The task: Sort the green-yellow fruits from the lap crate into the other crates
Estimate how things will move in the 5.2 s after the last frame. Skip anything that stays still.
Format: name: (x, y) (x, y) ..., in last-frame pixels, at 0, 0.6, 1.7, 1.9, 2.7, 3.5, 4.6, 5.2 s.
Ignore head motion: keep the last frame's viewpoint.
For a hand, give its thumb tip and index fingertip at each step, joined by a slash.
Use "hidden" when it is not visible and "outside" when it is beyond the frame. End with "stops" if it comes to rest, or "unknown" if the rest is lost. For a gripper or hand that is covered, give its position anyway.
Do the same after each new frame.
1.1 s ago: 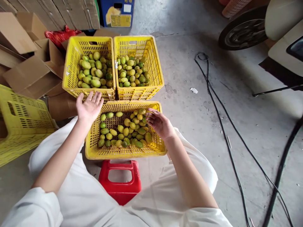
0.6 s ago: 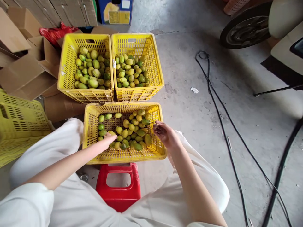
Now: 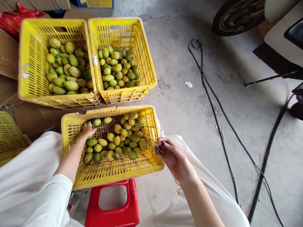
pale green bumpy fruit: (86, 125) hidden (112, 156) (107, 151) (106, 146) (95, 156) (105, 154) (101, 149)
green oval fruit with yellow patch: (96, 122) (101, 121) (117, 169) (119, 165) (138, 162) (148, 165) (146, 146) (143, 152)
left hand: (100, 126)/(92, 123) (103, 124)/(98, 120) (109, 150)/(123, 138) (101, 143)/(117, 136) (105, 150)/(111, 125) (101, 142)/(103, 138) (100, 147)/(110, 132) (94, 137)/(106, 133)
right hand: (164, 142)/(159, 141) (158, 143)/(152, 145) (113, 160)/(117, 147) (117, 160)/(123, 143) (138, 163)/(136, 133) (142, 153)/(138, 139) (153, 133)/(142, 130) (154, 143)/(143, 133)

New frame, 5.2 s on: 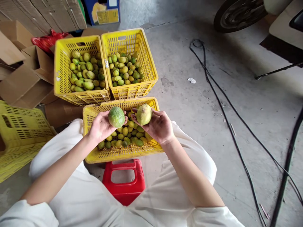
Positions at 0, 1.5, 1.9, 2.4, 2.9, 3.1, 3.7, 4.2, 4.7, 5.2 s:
left hand: (112, 109)/(119, 109) (116, 109)/(116, 111) (116, 111)/(119, 109) (114, 109)/(117, 110) (118, 113)/(118, 111) (114, 112)/(119, 109) (115, 112)/(120, 110) (117, 111)/(120, 112) (120, 115)/(121, 113) (118, 112)/(119, 110)
right hand: (151, 110)/(144, 107) (148, 110)/(144, 107) (149, 113)/(141, 111) (143, 113)/(141, 111) (142, 117)/(142, 112) (147, 111)/(144, 109) (148, 111)/(145, 110) (146, 109)/(142, 111) (144, 113)/(142, 111) (143, 113)/(142, 110)

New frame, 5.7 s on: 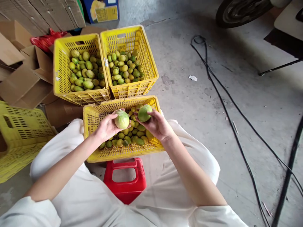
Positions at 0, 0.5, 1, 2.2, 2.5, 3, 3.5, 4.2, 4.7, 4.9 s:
pale green bumpy fruit: (122, 120) (123, 122) (119, 120) (116, 119) (118, 117) (117, 117) (116, 118) (116, 121) (118, 123) (119, 125)
green oval fruit with yellow patch: (145, 113) (144, 114) (145, 117) (144, 118) (143, 115) (146, 116) (149, 115) (152, 116) (149, 120) (149, 121)
left hand: (120, 114)/(124, 111) (121, 117)/(126, 114) (120, 114)/(123, 111) (117, 111)/(119, 110) (114, 109)/(121, 108) (115, 109)/(120, 109) (118, 112)/(119, 109) (120, 117)/(120, 113) (122, 120)/(122, 116) (123, 118)/(123, 117)
right hand: (146, 113)/(149, 107) (145, 112)/(146, 106) (140, 115)/(143, 110) (143, 112)/(138, 112) (147, 109)/(142, 108) (146, 107)/(144, 109) (144, 110)/(145, 111) (152, 107)/(149, 108) (147, 112)/(146, 110) (148, 107)/(145, 113)

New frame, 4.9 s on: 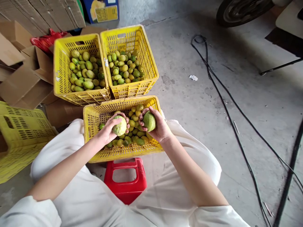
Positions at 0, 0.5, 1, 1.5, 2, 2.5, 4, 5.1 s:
pale green bumpy fruit: (119, 125) (117, 122) (118, 118) (116, 115) (116, 117) (116, 122) (115, 129) hidden
green oval fruit with yellow patch: (149, 121) (148, 119) (148, 115) (143, 114) (144, 116) (146, 117) (123, 60) (123, 60)
left hand: (123, 118)/(123, 117) (119, 115)/(124, 113) (116, 111)/(121, 111) (112, 109)/(118, 106) (115, 108)/(119, 108) (118, 111)/(118, 113) (116, 121)/(116, 123) (59, 84)/(76, 83)
right hand: (148, 107)/(145, 113) (146, 109)/(141, 111) (145, 110)/(145, 107) (148, 108)/(144, 105) (144, 110)/(143, 107) (142, 113)/(140, 109) (159, 92)/(150, 86) (145, 111)/(145, 108)

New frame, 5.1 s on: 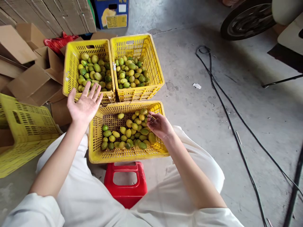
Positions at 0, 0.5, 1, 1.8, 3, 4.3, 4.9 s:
bright green smooth fruit: (105, 127) (105, 127) (108, 126) (110, 125) (126, 120) (122, 115) (121, 114)
yellow-green oval fruit: (121, 116) (121, 116) (121, 116) (123, 117) (152, 114) stops
left hand: (74, 85)/(88, 84) (114, 112)/(117, 115) (114, 129)/(113, 126) (113, 129)/(111, 123) (130, 113)/(128, 117) (125, 108)/(125, 107) (123, 109)/(124, 104)
right hand: (150, 115)/(151, 112) (149, 119)/(149, 118) (124, 122)/(120, 119) (120, 120)/(121, 117) (153, 107)/(143, 114) (150, 103)/(146, 108) (150, 107)/(148, 106)

